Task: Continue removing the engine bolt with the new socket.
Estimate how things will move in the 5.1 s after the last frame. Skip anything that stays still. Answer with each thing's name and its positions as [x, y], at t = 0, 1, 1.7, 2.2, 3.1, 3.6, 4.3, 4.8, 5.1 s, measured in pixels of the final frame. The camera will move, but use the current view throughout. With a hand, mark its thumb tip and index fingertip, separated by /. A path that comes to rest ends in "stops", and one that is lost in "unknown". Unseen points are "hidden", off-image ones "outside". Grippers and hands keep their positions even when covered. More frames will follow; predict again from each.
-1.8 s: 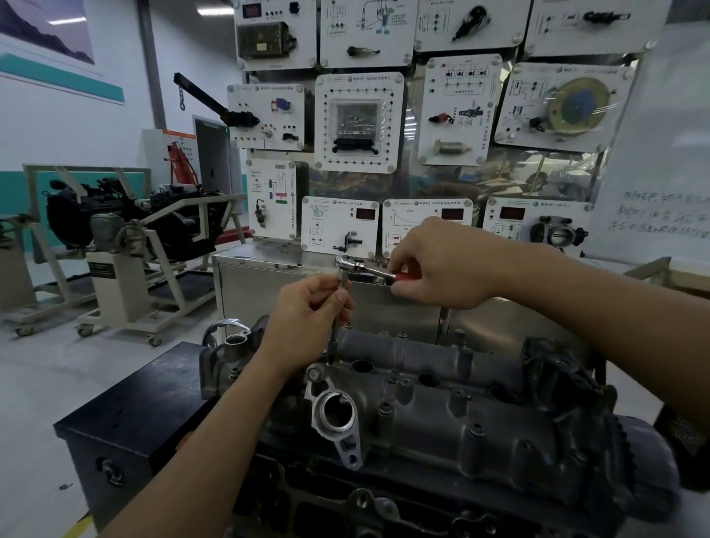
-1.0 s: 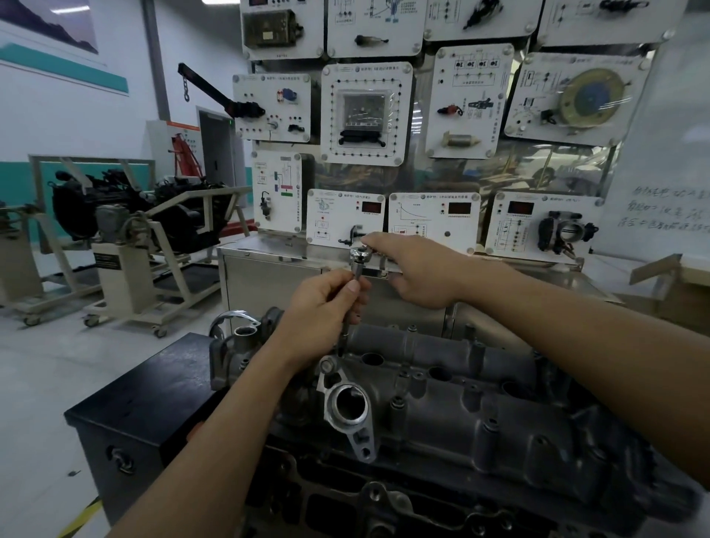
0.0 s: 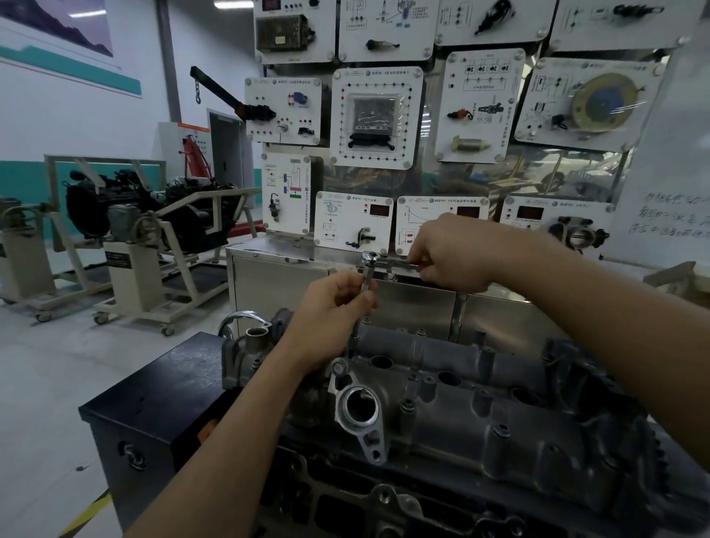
red-handled ratchet wrench with extension and socket: [379, 262] [376, 263] [373, 257] [363, 260] [367, 264] [378, 258] [366, 260] [374, 260] [372, 258]
left hand: [368, 293]/[376, 290] [372, 291]/[366, 286] [363, 291]/[370, 285] [365, 290]/[357, 287] [364, 282]/[372, 276] [361, 285]/[379, 274] [359, 287]/[367, 279] [365, 288]/[382, 283] [363, 290]/[376, 278]
right hand: [426, 266]/[420, 271] [404, 279]/[439, 282] [407, 273]/[392, 265] [364, 264]/[406, 285] [362, 280]/[404, 290] [425, 255]/[401, 260] [367, 269]/[402, 299] [419, 259]/[402, 266] [401, 272]/[372, 252]

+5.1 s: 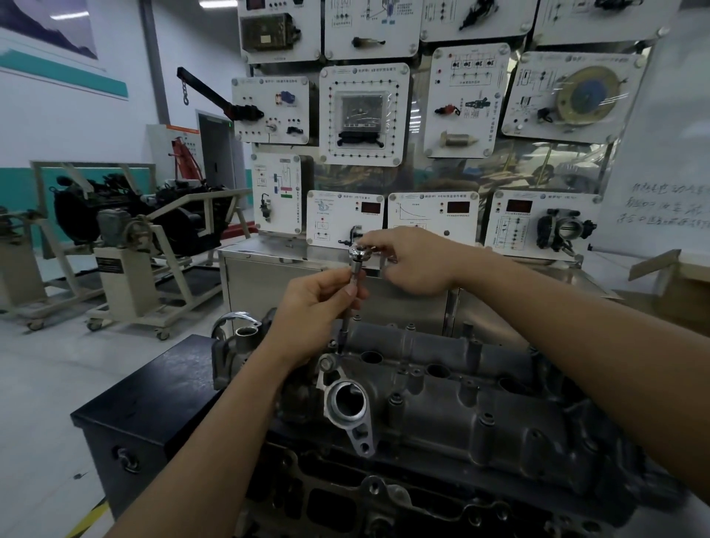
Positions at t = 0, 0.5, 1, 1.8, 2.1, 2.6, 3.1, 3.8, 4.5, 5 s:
left hand: [350, 287]/[363, 275] [355, 290]/[352, 278] [353, 284]/[365, 279] [354, 282]/[350, 281] [355, 283]/[360, 276] [345, 278]/[362, 279] [352, 282]/[345, 284] [348, 281]/[365, 280] [353, 284]/[334, 285] [351, 286]/[368, 279]
right hand: [388, 268]/[359, 249] [365, 270]/[398, 279] [391, 269]/[376, 245] [341, 285]/[409, 290] [398, 250]/[394, 251] [402, 280]/[370, 233] [355, 277]/[403, 288] [381, 271]/[354, 231] [372, 268]/[378, 275] [390, 266]/[355, 234]

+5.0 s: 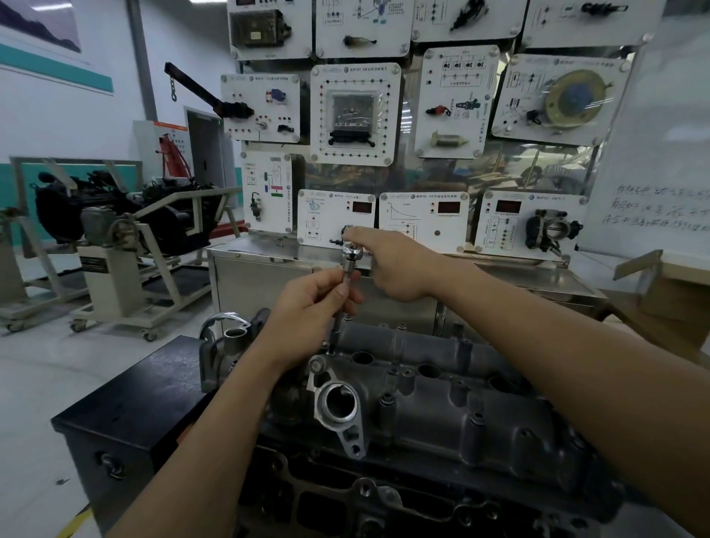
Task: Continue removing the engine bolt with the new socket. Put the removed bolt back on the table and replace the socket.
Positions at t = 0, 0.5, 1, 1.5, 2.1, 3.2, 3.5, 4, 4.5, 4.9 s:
red-handled ratchet wrench with extension and socket: [352, 253] [352, 256] [344, 253] [297, 245] [312, 248] outside outside outside outside [465, 178]
dark engine bolt: [329, 354] [330, 353] [330, 354] [331, 352] [329, 352] outside outside outside hidden hidden
left hand: [342, 286]/[359, 279] [347, 289]/[341, 280] [344, 285]/[341, 272] [313, 268]/[313, 265] [323, 274]/[322, 273] outside outside outside outside [458, 214]/[462, 220]
right hand: [381, 266]/[347, 234] [387, 265]/[387, 259] [387, 253]/[379, 243] [330, 349]/[350, 353] [327, 345]/[342, 353] outside outside outside outside [542, 223]/[550, 203]

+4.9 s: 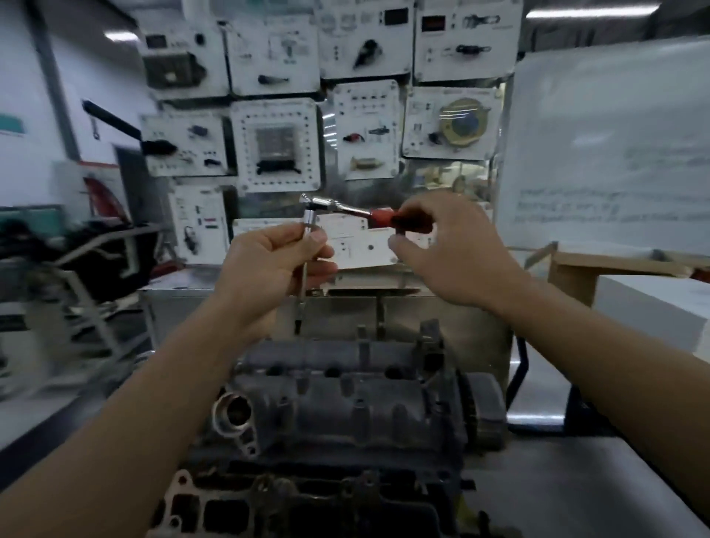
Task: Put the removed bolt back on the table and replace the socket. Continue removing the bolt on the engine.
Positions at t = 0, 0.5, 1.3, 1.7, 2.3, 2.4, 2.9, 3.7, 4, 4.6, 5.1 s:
red-handled ratchet wrench with extension and socket: [323, 205] [311, 269] [306, 286] [307, 286] [303, 291] [303, 284] [309, 285] [297, 284] [302, 283] stops
left hand: [321, 234]/[326, 239] [310, 301]/[311, 301] [307, 318]/[304, 316] [308, 317]/[305, 318] [312, 316]/[302, 316] [309, 313]/[297, 318] [311, 320]/[297, 327] [305, 315]/[311, 327] [305, 316]/[302, 327] [314, 319]/[315, 324] [309, 313]/[306, 325]
right hand: [389, 235]/[396, 218] [349, 268]/[345, 255] [350, 289]/[344, 278] [347, 293]/[342, 282] [307, 318]/[305, 315] [337, 296]/[316, 294] [326, 281]/[311, 284] [315, 291]/[271, 282] [302, 287]/[315, 292] [320, 296]/[287, 278] [343, 278]/[339, 276]

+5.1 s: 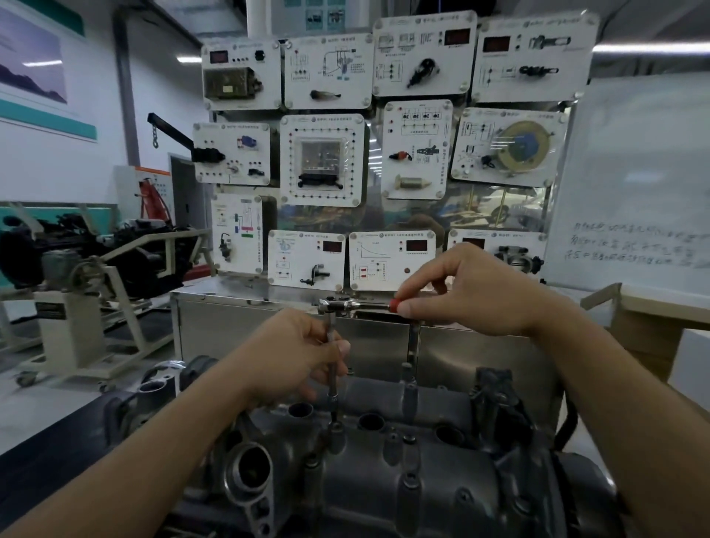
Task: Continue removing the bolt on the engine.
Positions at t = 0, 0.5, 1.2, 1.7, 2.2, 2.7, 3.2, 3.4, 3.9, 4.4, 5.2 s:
red-handled ratchet wrench with extension and socket: [345, 305] [351, 304] [352, 308] [352, 303] [343, 305] [366, 306] [355, 305] [351, 305] [361, 304] [353, 305] [351, 303]
left hand: [348, 343]/[343, 358] [354, 350]/[343, 366] [351, 340]/[337, 346] [343, 339]/[356, 339] [353, 340]/[330, 341] [341, 346]/[367, 344] [340, 340]/[346, 345] [344, 339]/[331, 346] [341, 344]/[352, 340] [342, 344]/[344, 343] [350, 351]/[360, 351]
right hand: [397, 306]/[391, 303] [405, 296]/[394, 292] [429, 347]/[409, 324] [399, 308]/[389, 289] [408, 344]/[364, 315] [400, 300]/[379, 292] [398, 314]/[398, 312] [415, 324]/[390, 321] [411, 304]/[401, 297] [396, 309]/[415, 322] [382, 293]/[356, 293]

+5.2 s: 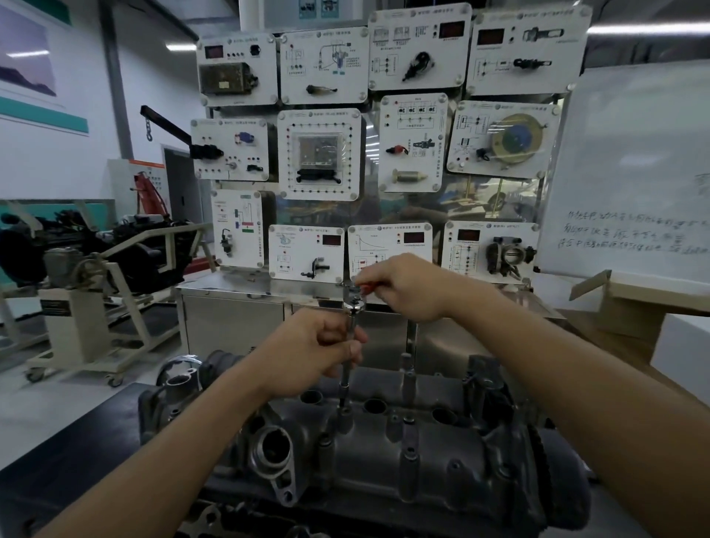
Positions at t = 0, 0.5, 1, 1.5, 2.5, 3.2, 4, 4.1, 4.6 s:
left hand: [354, 345]/[363, 344] [352, 337]/[354, 347] [356, 340]/[346, 339] [349, 333]/[356, 342] [350, 337]/[358, 337] [344, 337]/[353, 335] [347, 337]/[348, 340] [348, 338]/[351, 338] [346, 332]/[350, 336]
right hand: [381, 291]/[358, 291] [409, 312]/[407, 310] [366, 358]/[402, 356] [395, 299]/[382, 303] [349, 343]/[402, 350] [385, 305]/[353, 281] [382, 326]/[384, 319] [394, 310]/[381, 301] [388, 302]/[361, 282]

